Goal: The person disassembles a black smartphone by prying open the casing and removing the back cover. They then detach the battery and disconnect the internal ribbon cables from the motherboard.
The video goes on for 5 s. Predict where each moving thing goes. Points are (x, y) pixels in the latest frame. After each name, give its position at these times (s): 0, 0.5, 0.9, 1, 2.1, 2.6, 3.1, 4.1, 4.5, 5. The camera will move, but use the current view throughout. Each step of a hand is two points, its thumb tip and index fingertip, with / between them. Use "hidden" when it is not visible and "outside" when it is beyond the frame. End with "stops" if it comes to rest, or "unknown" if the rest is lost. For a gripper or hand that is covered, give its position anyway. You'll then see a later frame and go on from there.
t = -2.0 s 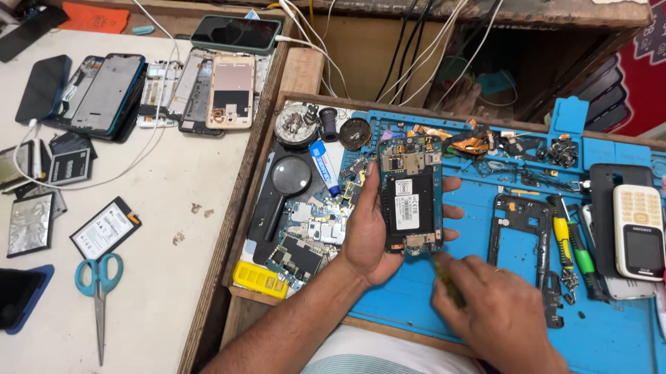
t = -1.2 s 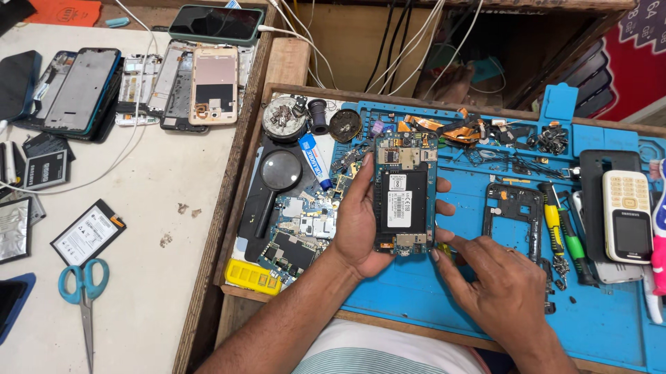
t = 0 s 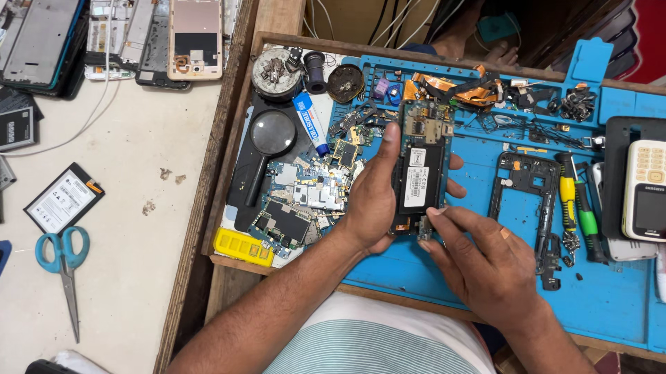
black smartphone body with white label: (418, 175) (415, 160) (418, 161) (414, 161) (420, 172) (426, 177) (410, 162) (418, 205) stops
blue L-shaped phone motherboard: (429, 127) (470, 102) (497, 96) (500, 97) (488, 110) (473, 130) (514, 120) (469, 150) (434, 138) (436, 141)
translucent yellow screwdriver: (468, 238) (484, 243) stops
left hand: (384, 130)/(446, 145) (378, 125)/(440, 125) (395, 124)/(445, 137) (394, 120)/(446, 133) (380, 120)/(448, 114) (394, 126)/(461, 128) (372, 112)/(439, 122) (433, 161)/(440, 148) (416, 145)/(436, 113) (400, 135)/(433, 145)
right hand: (426, 243)/(433, 214) (483, 215)/(491, 184) (502, 209)/(507, 185) (496, 212)/(505, 186) (473, 226)/(463, 197) (472, 224)/(455, 211) (527, 207)/(505, 194) (446, 240)/(460, 210) (482, 231)/(486, 208) (447, 240)/(450, 215)

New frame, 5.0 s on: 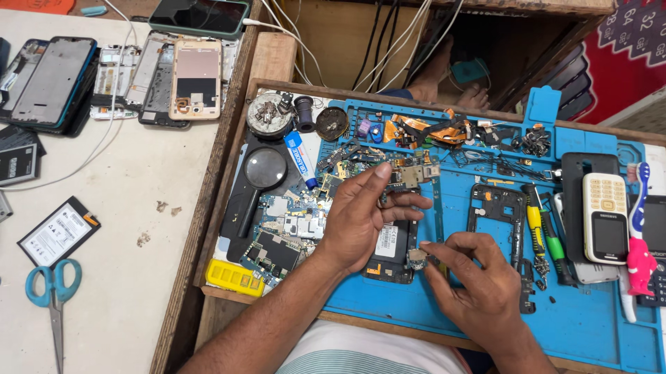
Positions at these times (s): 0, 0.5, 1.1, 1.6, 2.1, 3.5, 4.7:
blue L-shaped phone motherboard: (413, 175) (418, 186) (450, 236) (455, 241) (437, 249) (450, 226) (461, 224)
left hand: (381, 169)/(411, 178) (393, 175)/(401, 189) (443, 229)/(439, 237) (449, 229)/(441, 235) (436, 225)/(419, 242) (429, 208)/(433, 217) (427, 210)/(439, 205)
right hand: (428, 265)/(429, 241) (411, 275)/(427, 252) (462, 245)/(459, 231) (464, 248)/(465, 240) (453, 256)/(467, 219) (467, 248)/(470, 215) (489, 245)/(489, 222)

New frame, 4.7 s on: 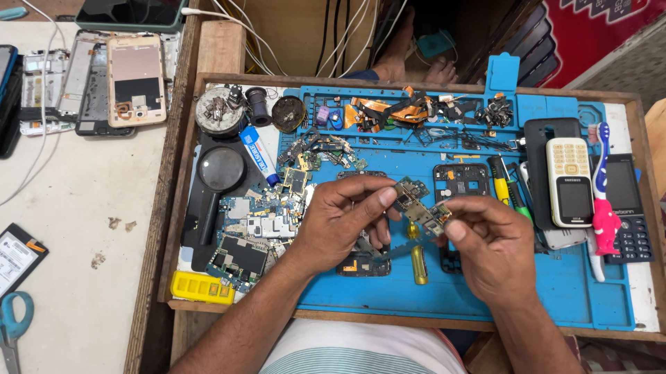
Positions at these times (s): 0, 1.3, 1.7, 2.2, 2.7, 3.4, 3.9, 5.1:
blue L-shaped phone motherboard: (420, 209) (384, 154) (385, 160) (387, 143) (389, 138) (397, 133) (393, 137) (393, 156)
left hand: (384, 199)/(397, 191) (342, 163)/(359, 172) (342, 165)/(357, 171) (349, 168)/(365, 178) (350, 169)/(368, 169) (344, 167)/(361, 160) (345, 168)/(357, 168) (358, 175)/(357, 168)
right hand: (450, 226)/(448, 203) (520, 99)/(525, 92) (399, 214)/(401, 207) (425, 184)/(411, 184) (426, 181)/(418, 175) (423, 184)/(416, 176) (418, 184)/(415, 173) (418, 200)/(408, 181)

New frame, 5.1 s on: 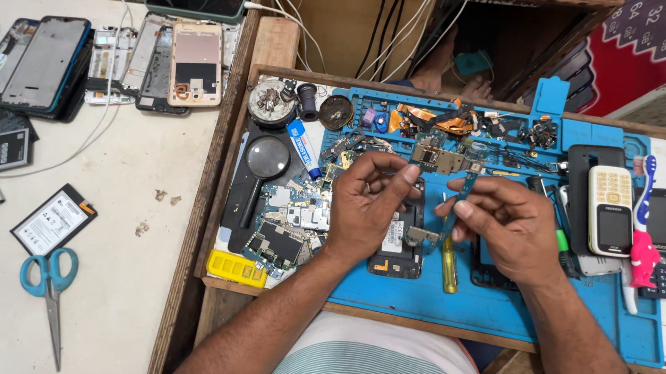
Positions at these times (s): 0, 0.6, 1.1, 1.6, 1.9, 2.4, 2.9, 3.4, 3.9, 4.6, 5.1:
blue L-shaped phone motherboard: (446, 160) (437, 170) (435, 173) (470, 180) (426, 134) (407, 117) (364, 158) (373, 145) (391, 149) (443, 186) (445, 177)
left hand: (412, 174)/(410, 167) (411, 177)/(417, 170) (412, 174)/(412, 160) (438, 205)/(438, 195) (396, 166)/(402, 161) (387, 157)/(389, 148) (389, 160)/(402, 136) (402, 165)/(421, 148) (416, 179)/(439, 164) (450, 224)/(471, 220) (443, 211)/(447, 198)
right hand: (465, 207)/(455, 187) (461, 208)/(450, 183) (455, 215)/(443, 199) (440, 227)/(444, 202) (471, 193)/(456, 187) (448, 214)/(441, 189) (426, 232)/(435, 222) (413, 245)/(427, 224) (431, 227)/(449, 210) (478, 197)/(482, 168) (481, 195)/(486, 174)

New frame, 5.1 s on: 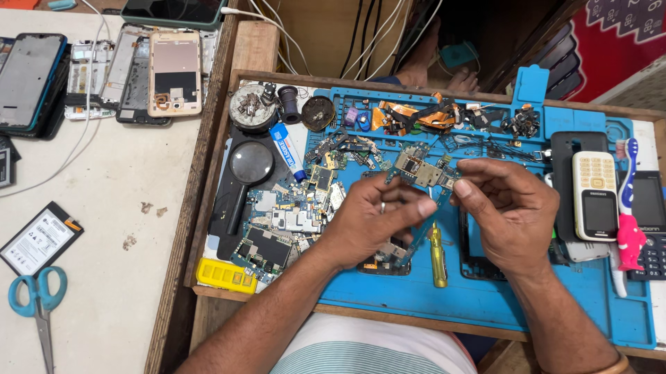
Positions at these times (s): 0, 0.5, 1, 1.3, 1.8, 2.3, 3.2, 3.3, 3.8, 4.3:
blue L-shaped phone motherboard: (425, 172) (422, 174) (424, 180) (425, 180) (431, 179) (438, 174) (445, 170) (441, 168) (429, 160) (474, 154)
left hand: (424, 206)/(429, 193) (396, 174)/(414, 182) (405, 182)/(423, 195) (405, 185)/(425, 196) (399, 183)/(424, 196) (390, 174)/(422, 180) (400, 178)/(410, 181) (397, 173)/(407, 178) (389, 167)/(387, 173) (420, 199)/(424, 166)
right hand: (461, 188)/(465, 167) (432, 203)/(453, 174) (425, 202)/(436, 175) (426, 201)/(439, 176) (430, 201)/(453, 167) (438, 192)/(459, 158) (446, 191)/(474, 152) (457, 184)/(486, 141) (443, 199)/(436, 193) (447, 202)/(454, 177)

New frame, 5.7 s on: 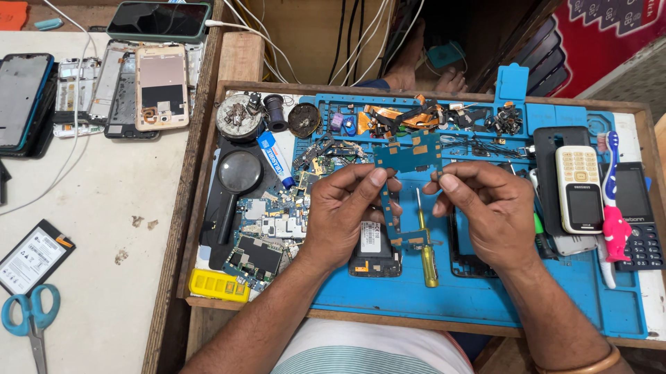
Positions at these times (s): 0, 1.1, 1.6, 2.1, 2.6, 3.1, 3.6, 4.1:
blue L-shaped phone motherboard: (408, 156) (420, 170) (412, 162) (414, 156) (391, 138) (381, 132) (386, 133) (389, 136)
left hand: (378, 177)/(391, 175) (391, 194)/(396, 187) (382, 187)/(391, 178) (381, 176)/(396, 178) (363, 162)/(377, 164) (350, 159)/(366, 158) (351, 162)/(370, 162) (354, 165)/(364, 152)
right hand: (448, 183)/(440, 173) (454, 186)/(450, 182) (452, 189)/(446, 179) (454, 180)/(443, 177) (445, 181)/(430, 183) (412, 236)/(408, 230) (408, 237)/(399, 222) (407, 236)/(400, 225)

